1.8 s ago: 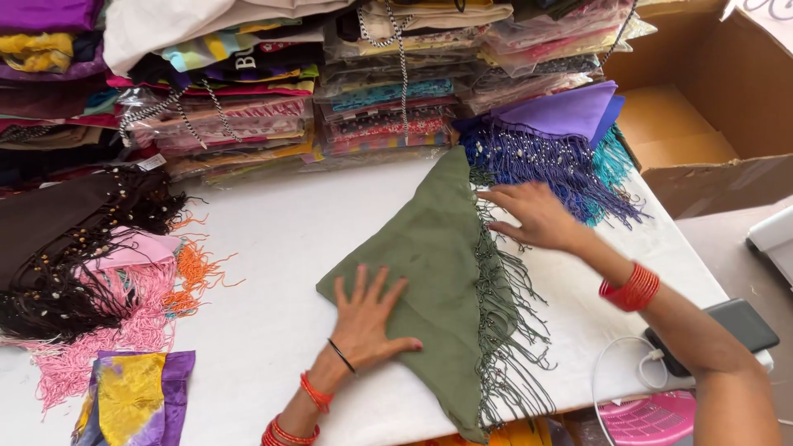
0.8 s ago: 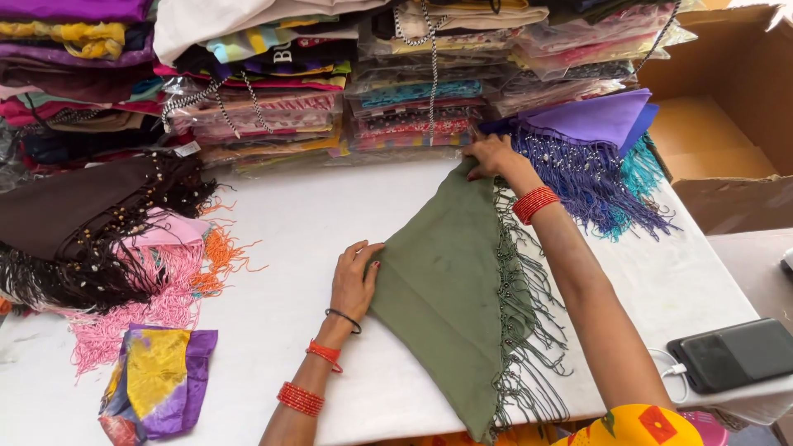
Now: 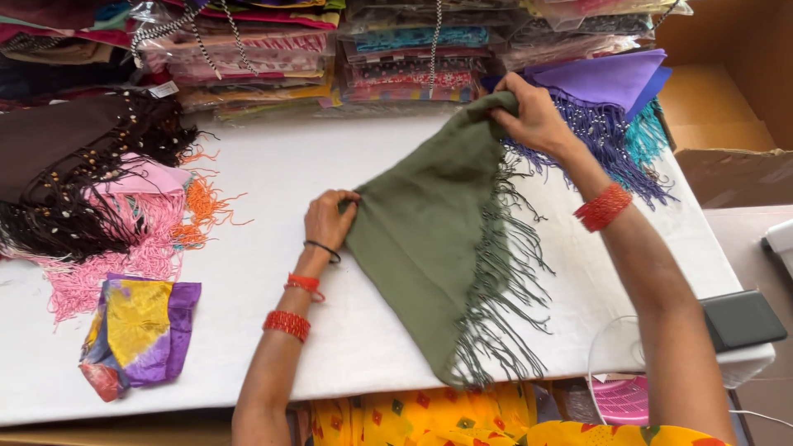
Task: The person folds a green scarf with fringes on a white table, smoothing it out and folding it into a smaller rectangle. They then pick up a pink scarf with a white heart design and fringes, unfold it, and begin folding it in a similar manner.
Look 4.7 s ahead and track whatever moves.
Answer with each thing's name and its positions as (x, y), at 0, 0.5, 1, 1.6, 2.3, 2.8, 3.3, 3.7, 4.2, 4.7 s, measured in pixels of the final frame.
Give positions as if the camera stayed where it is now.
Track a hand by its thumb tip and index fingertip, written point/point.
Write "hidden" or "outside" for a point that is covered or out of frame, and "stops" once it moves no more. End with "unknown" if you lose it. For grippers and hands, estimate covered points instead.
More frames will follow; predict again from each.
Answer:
olive green fringed scarf: (434, 229) (415, 245) (417, 267) (415, 269) (403, 260) (399, 246) (501, 163) (636, 147) (636, 105) (591, 121)
left hand: (354, 204)/(356, 197) (344, 198)/(345, 188) (335, 200)/(347, 195) (339, 209)/(337, 196) (403, 313)/(362, 284) (394, 305)/(377, 272) (362, 225)/(367, 209) (451, 196)/(451, 185) (539, 95)/(539, 91) (530, 94)/(525, 76)
right hand: (491, 115)/(498, 97) (471, 157)/(475, 140) (431, 363)/(425, 356) (385, 196)/(383, 178) (346, 208)/(349, 196) (396, 176)/(383, 164) (603, 44)/(631, 80) outside (724, 52)/(737, 42) (658, 85)/(666, 79)

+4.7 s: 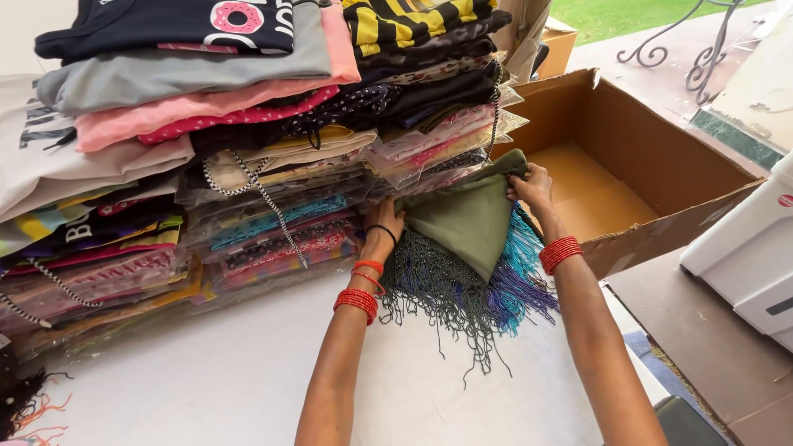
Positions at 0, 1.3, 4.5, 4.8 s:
olive green fringed scarf: (465, 223) (460, 218) (431, 232) (431, 232)
left hand: (404, 211)/(393, 196) (415, 215)/(409, 204) unknown
right hand: (508, 176)/(513, 168) (473, 192)/(498, 167) outside outside/(259, 445)

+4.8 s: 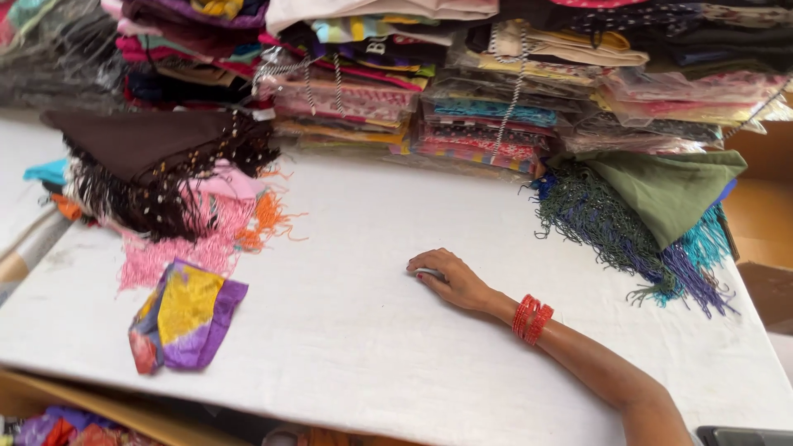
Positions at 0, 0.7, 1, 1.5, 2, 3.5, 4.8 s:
pink fringed scarf with white heart: hidden (435, 243) (446, 249) (451, 244) (456, 262) (468, 209) (451, 228)
right hand: (420, 281)/(409, 273) (457, 222)/(438, 215) (476, 205)/(452, 196) (500, 186)/(446, 194) (465, 231)/(453, 217) (554, 168)/(600, 146) (554, 181)/(571, 179)

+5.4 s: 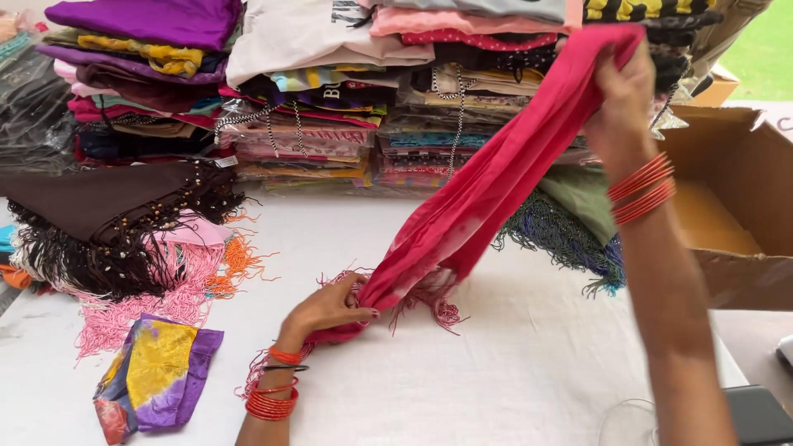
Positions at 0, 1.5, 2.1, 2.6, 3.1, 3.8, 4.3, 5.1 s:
pink fringed scarf with white heart: (477, 204) (593, 193) (488, 228) (486, 326) (462, 327) (454, 321) (466, 318) (466, 323)
left hand: (376, 317)/(364, 285) (388, 272)/(382, 273) (166, 240)/(164, 237) (295, 264)/(297, 262) (332, 268)/(325, 268) (340, 261)/(347, 243) (447, 269)/(451, 249) (451, 281)/(441, 272)

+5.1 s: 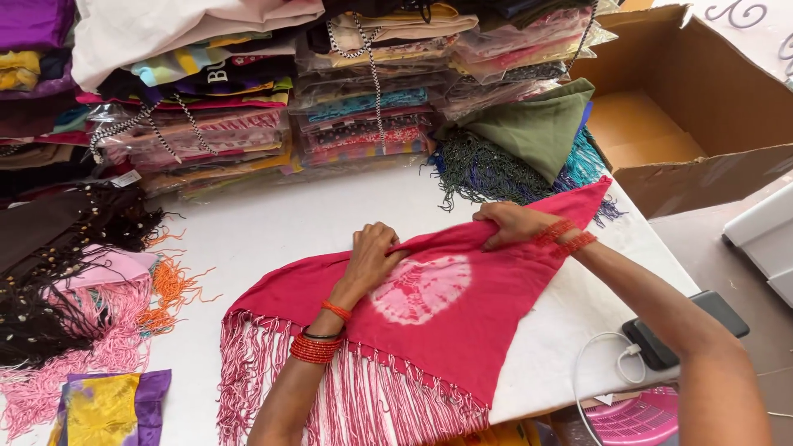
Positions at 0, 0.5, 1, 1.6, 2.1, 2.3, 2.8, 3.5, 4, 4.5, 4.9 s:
left hand: (404, 254)/(392, 247) (392, 246)/(391, 231) (386, 232)/(397, 208) (333, 276)/(329, 244) (411, 293)/(411, 261) (444, 310)/(446, 275) (267, 266)/(260, 240) (249, 300)/(245, 270) (255, 314)/(240, 303) (246, 313)/(233, 320) (218, 296)/(209, 281)
right hand: (483, 249)/(476, 223) (500, 229)/(494, 213) (507, 196)/(494, 180) (546, 229)/(560, 194) (490, 270)/(484, 230) (517, 246)/(509, 215) (557, 214)/(570, 184) (472, 427)/(432, 413) (446, 332)/(421, 295) stops

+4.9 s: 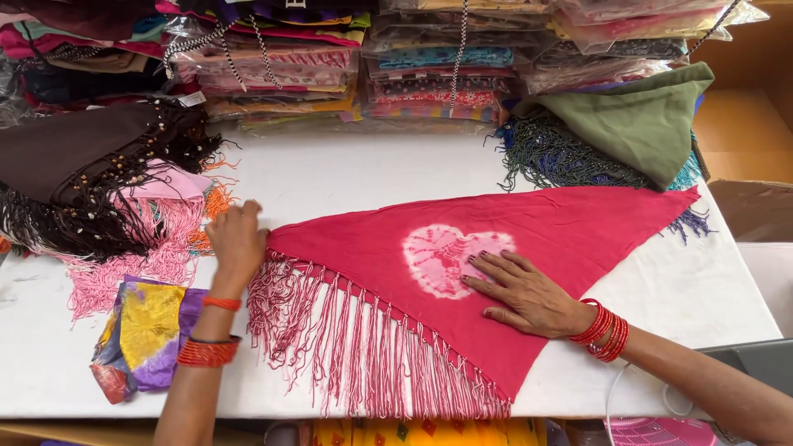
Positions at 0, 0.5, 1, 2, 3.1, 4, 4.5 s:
left hand: (267, 230)/(262, 214) (374, 259)/(367, 223) (345, 232)/(343, 198) (475, 305)/(482, 266) (454, 225)/(524, 261) (525, 436)/(543, 366) (529, 439)/(546, 368)
right hand: (484, 314)/(464, 276) (428, 268)/(411, 228) (430, 240)/(427, 204) (524, 218)/(530, 183) (508, 270)/(500, 227) (612, 226)/(631, 196) (641, 214)/(662, 194)

